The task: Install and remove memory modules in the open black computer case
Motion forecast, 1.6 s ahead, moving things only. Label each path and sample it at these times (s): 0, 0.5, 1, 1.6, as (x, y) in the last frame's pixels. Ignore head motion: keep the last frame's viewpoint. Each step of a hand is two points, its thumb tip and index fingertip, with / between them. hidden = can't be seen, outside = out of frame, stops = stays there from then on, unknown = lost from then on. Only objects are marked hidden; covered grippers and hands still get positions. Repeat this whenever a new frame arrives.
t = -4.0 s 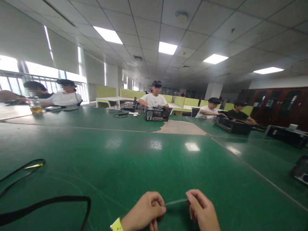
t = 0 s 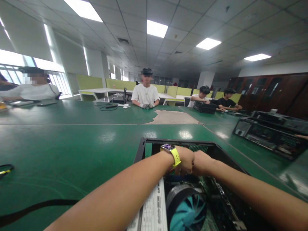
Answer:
left hand: (190, 177)/(187, 177) (211, 191)/(213, 198) (210, 186)/(209, 187) (189, 175)/(188, 174)

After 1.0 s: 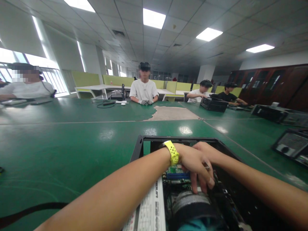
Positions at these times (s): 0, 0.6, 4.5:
flat metal strip tool: (205, 164) hidden (186, 179)
black computer case with teal fan: (193, 189) (193, 189) (155, 134)
left hand: (213, 189)/(212, 190) (190, 174)/(189, 174) (193, 186)/(181, 180)
right hand: (186, 151)/(196, 161) (185, 148)/(190, 158) (161, 148)/(156, 133)

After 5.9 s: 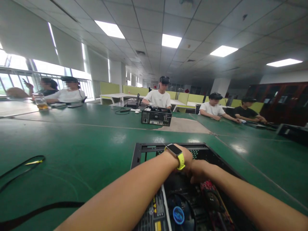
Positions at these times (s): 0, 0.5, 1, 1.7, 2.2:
black computer case with blue-label fan: (190, 196) (190, 196) (183, 190) (151, 129) (151, 129)

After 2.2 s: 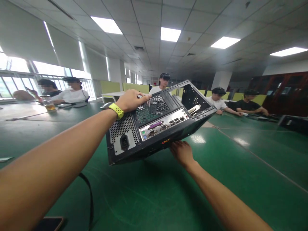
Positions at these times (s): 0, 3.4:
black computer case with blue-label fan: (159, 123) (175, 157)
right hand: (171, 147)/(171, 146) (163, 188)/(154, 177)

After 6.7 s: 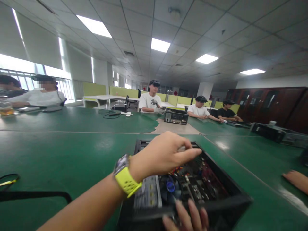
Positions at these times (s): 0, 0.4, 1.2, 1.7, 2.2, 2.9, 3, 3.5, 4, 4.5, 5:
flat metal strip tool: (182, 149) (147, 193) (166, 222) (166, 227) (165, 227) (164, 224) (164, 224) (164, 223) (165, 223) (168, 220) (167, 223)
left hand: (199, 151)/(192, 157) (142, 175)/(147, 187) unknown

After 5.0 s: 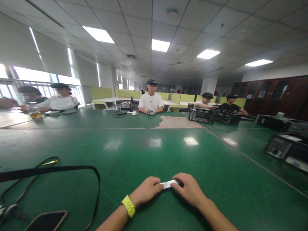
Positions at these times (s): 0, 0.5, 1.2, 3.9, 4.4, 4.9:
flat metal strip tool: (169, 184) (171, 181) (138, 140) hidden hidden (157, 130)
black computer case with teal fan: (288, 152) (288, 152) (222, 156) (190, 168) (190, 168) (160, 123)
left hand: (166, 186)/(159, 192) (164, 182)/(157, 187) (134, 146)/(133, 149) unknown
right hand: (174, 184)/(173, 182) (206, 200)/(202, 192) (217, 150)/(220, 141) (187, 159)/(185, 159) unknown

